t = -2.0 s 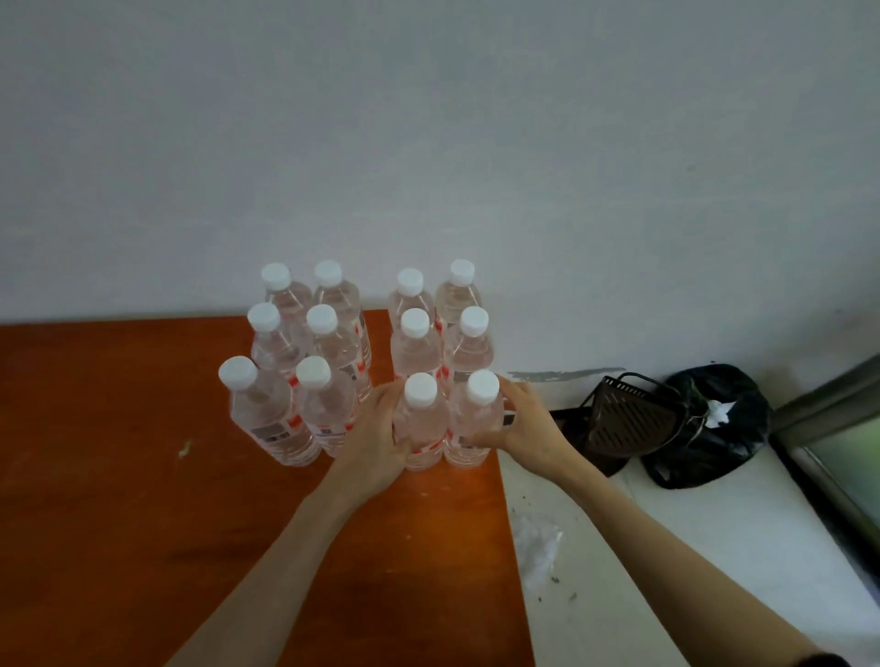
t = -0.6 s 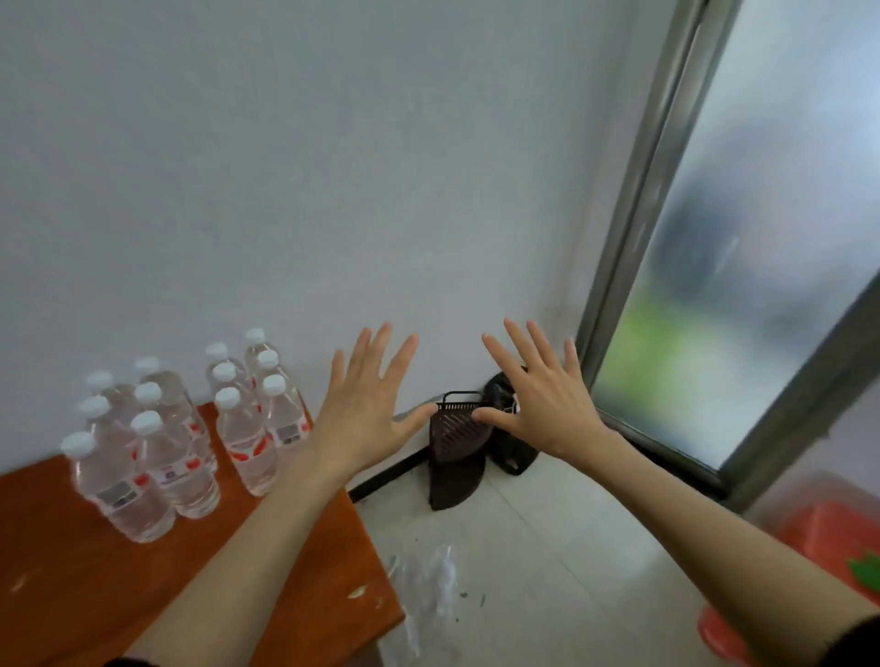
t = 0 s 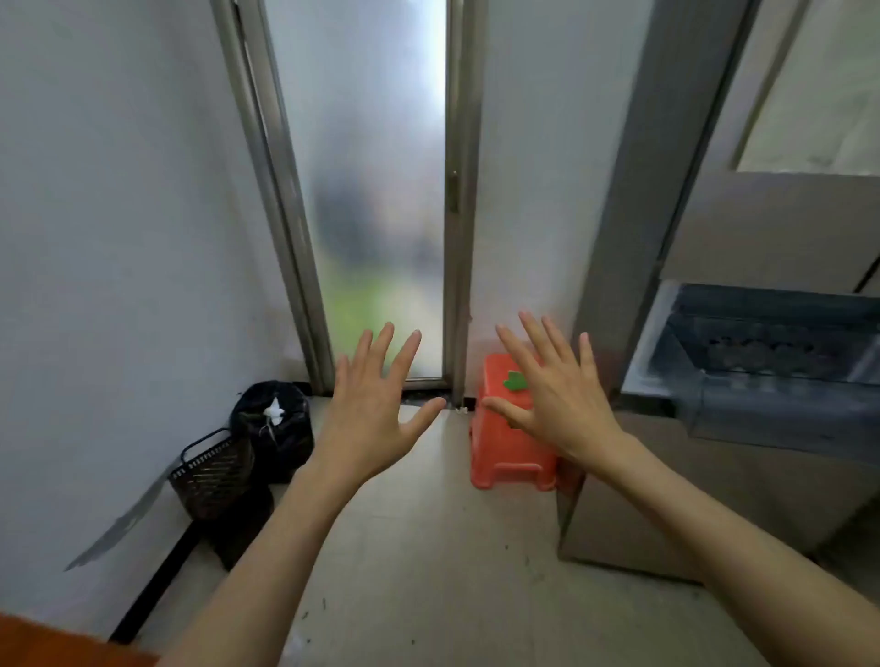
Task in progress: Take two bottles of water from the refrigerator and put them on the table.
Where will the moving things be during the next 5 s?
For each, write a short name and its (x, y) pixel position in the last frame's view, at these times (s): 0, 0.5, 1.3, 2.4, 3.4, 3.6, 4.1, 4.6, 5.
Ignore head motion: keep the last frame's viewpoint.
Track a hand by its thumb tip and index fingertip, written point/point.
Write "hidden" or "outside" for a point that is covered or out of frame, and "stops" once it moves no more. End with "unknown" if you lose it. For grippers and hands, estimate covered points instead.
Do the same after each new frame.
clear water bottle with white cap: hidden (733, 355) (733, 355) (739, 371) (754, 361) (757, 361) (755, 364) (753, 367) (764, 349)
clear water bottle with white cap: hidden (773, 353) (773, 353) (778, 368) (820, 343) (821, 354) (819, 357) (809, 360) (836, 341)
left hand: (447, 397)/(416, 325) (759, 392)/(729, 328) (810, 349)/(781, 324) (759, 375)/(756, 379) (760, 325)/(735, 328) (774, 324)/(750, 322) (784, 357)/(764, 331) (784, 367)/(759, 338) (800, 347)/(772, 313)
right hand: (480, 396)/(499, 316) (803, 401)/(835, 336) (839, 354)/(852, 327) (770, 374)/(764, 382) (823, 331)/(826, 331) (814, 334)/(822, 332) (812, 364)/(800, 341) (798, 370)/(793, 350) (820, 351)/(820, 326)

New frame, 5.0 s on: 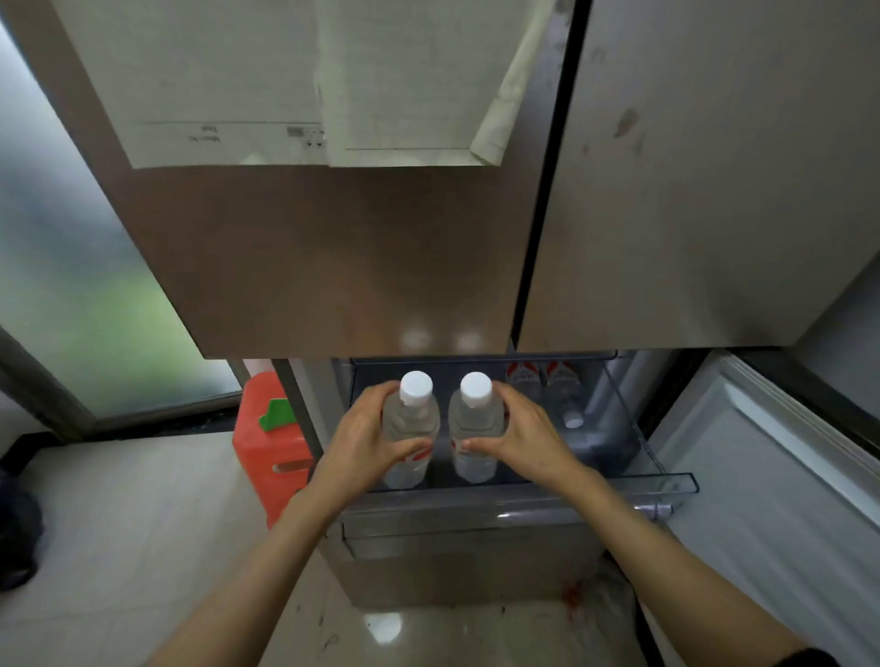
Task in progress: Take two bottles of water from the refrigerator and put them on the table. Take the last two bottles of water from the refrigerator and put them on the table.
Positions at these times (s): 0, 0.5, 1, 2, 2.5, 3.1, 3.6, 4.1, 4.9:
clear water bottle with white cap: (410, 430) (299, 538) hidden hidden hidden hidden hidden hidden hidden
clear water bottle with white cap: (476, 428) (431, 484) outside hidden hidden hidden hidden hidden hidden
left hand: (430, 441)/(406, 379) (306, 472)/(240, 408) unknown
right hand: (458, 443)/(474, 389) (407, 460)/(417, 378) outside unknown

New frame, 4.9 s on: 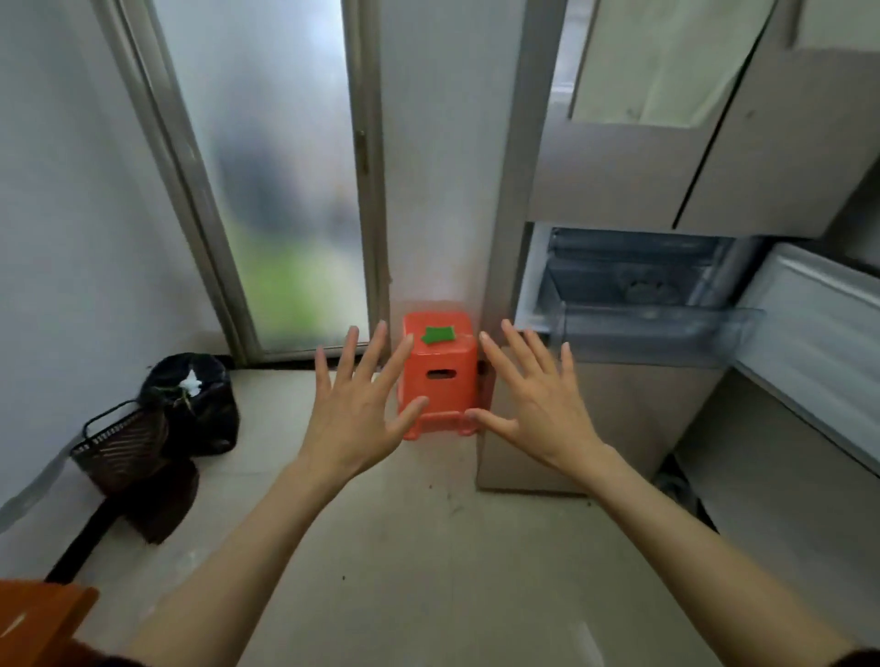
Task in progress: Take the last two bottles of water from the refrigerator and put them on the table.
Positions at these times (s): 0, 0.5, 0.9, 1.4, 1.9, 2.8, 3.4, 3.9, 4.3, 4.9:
clear water bottle with white cap: (639, 289) (639, 289) (639, 289) (639, 289) (649, 301) (643, 285) (646, 290) (636, 296) (638, 298) (646, 258)
clear water bottle with white cap: (665, 292) (665, 292) (665, 292) (665, 292) (676, 301) (691, 288) (690, 293) (675, 295) (669, 296) (688, 268)
left hand: (426, 398)/(406, 333) (602, 302)/(592, 260) (664, 281)/(652, 250) (670, 286)/(652, 273) (665, 304)/(647, 311) (653, 280)/(635, 291) (661, 263)/(646, 264) (649, 294)/(640, 269) (655, 291)/(635, 283) (672, 256)/(651, 235)
right hand: (463, 412)/(487, 327) (627, 310)/(648, 264) (678, 280)/(693, 249) (694, 288)/(697, 274) (681, 306)/(685, 310) (699, 295)/(707, 297) (694, 269)/(704, 269) (681, 294)/(680, 273) (667, 295)/(670, 281) (686, 268)/(694, 243)

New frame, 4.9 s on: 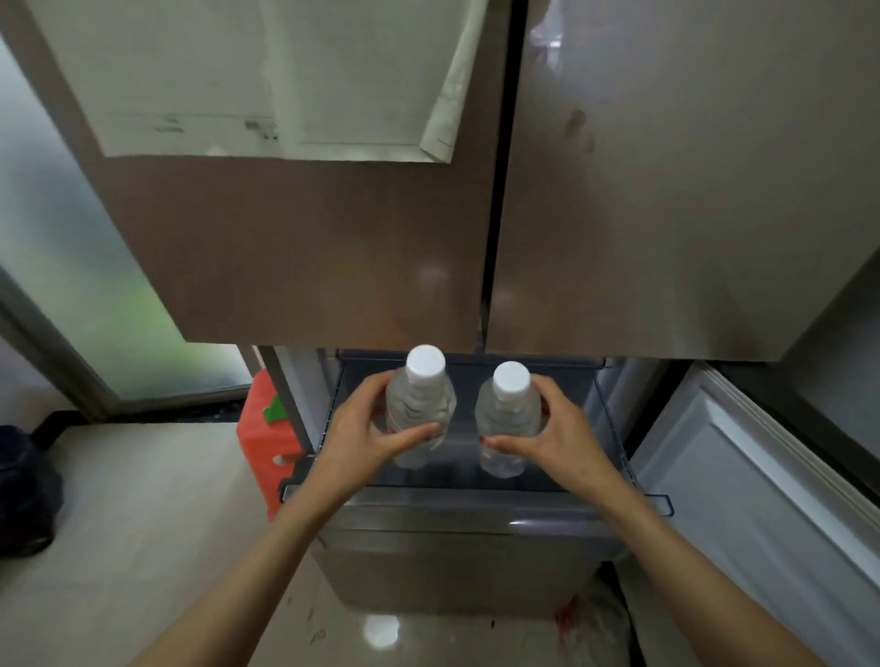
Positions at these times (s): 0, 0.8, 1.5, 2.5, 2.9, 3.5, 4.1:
clear water bottle with white cap: (506, 419) outside hidden hidden hidden hidden hidden
right hand: (483, 440)/(507, 379) outside unknown

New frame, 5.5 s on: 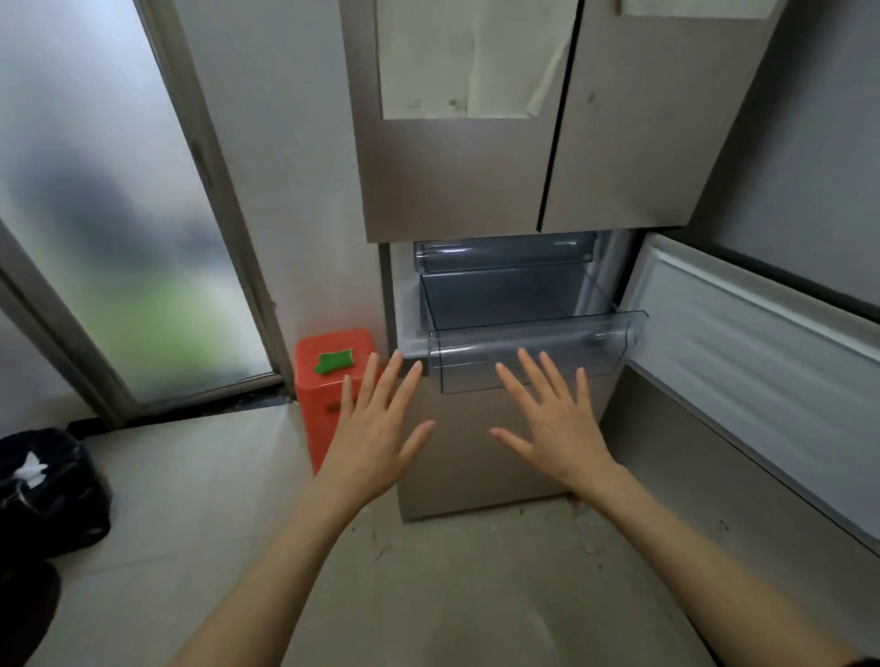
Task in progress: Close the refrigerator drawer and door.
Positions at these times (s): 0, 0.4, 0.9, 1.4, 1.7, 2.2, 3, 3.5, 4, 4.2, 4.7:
clear plastic refrigerator drawer: (523, 327) (523, 327) (523, 327) (521, 313) (516, 301) (511, 305) (503, 298) (491, 298) stops
refrigerator door with white lining: (763, 364) (763, 364) (763, 364) (763, 364) (763, 364) (763, 364) (763, 364) (763, 364) (763, 364) (763, 364) (752, 386)
left hand: (433, 415)/(417, 353) (503, 359)/(491, 320) (516, 365)/(501, 336) (501, 357)/(492, 316) (496, 322)/(488, 285) (487, 331)/(477, 297) (486, 311)/(469, 281) (513, 309)/(492, 282) (596, 336)/(574, 299) (645, 369)/(625, 327) (876, 430)/(856, 373)
right hand: (487, 426)/(500, 356) (533, 364)/(541, 318) (554, 376)/(552, 329) (551, 358)/(542, 311) (540, 321)/(533, 285) (545, 328)/(548, 291) (535, 309)/(541, 277) (545, 305)/(552, 271) (650, 329)/(663, 284) (727, 360)/(744, 310) outside

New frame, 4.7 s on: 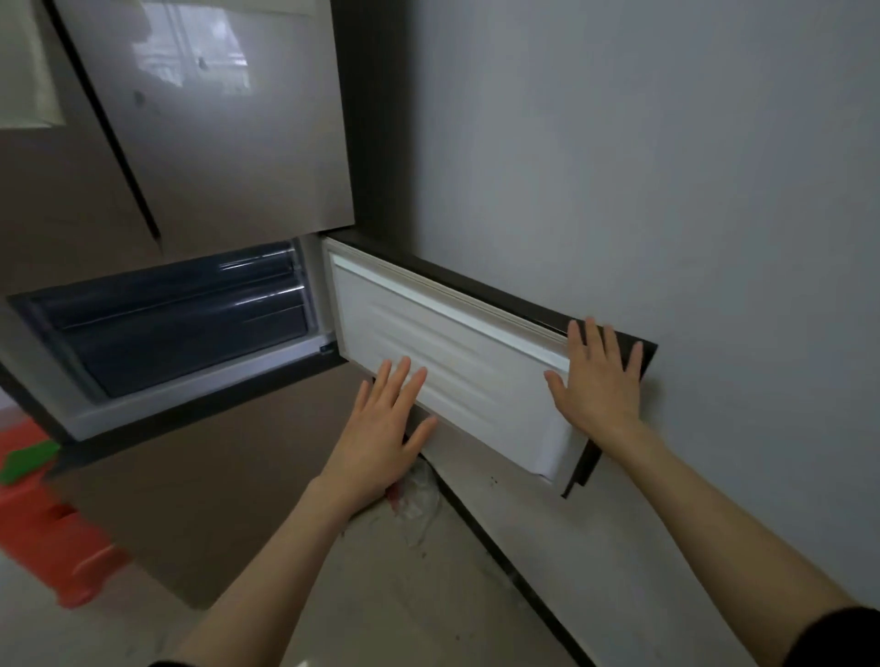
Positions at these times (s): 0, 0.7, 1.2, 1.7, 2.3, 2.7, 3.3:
refrigerator door with white lining: (467, 358) (433, 392) (317, 421) (258, 390) (257, 359) (256, 355) (259, 344)
left hand: (435, 414)/(423, 360) (490, 477)/(472, 411) (256, 574)/(239, 479) (8, 509)/outside outside outside outside
right hand: (548, 365)/(576, 318) (531, 415)/(505, 387) (286, 470)/(257, 428) (104, 448)/(78, 386) (49, 374)/(23, 337) (25, 338)/outside (45, 318)/outside

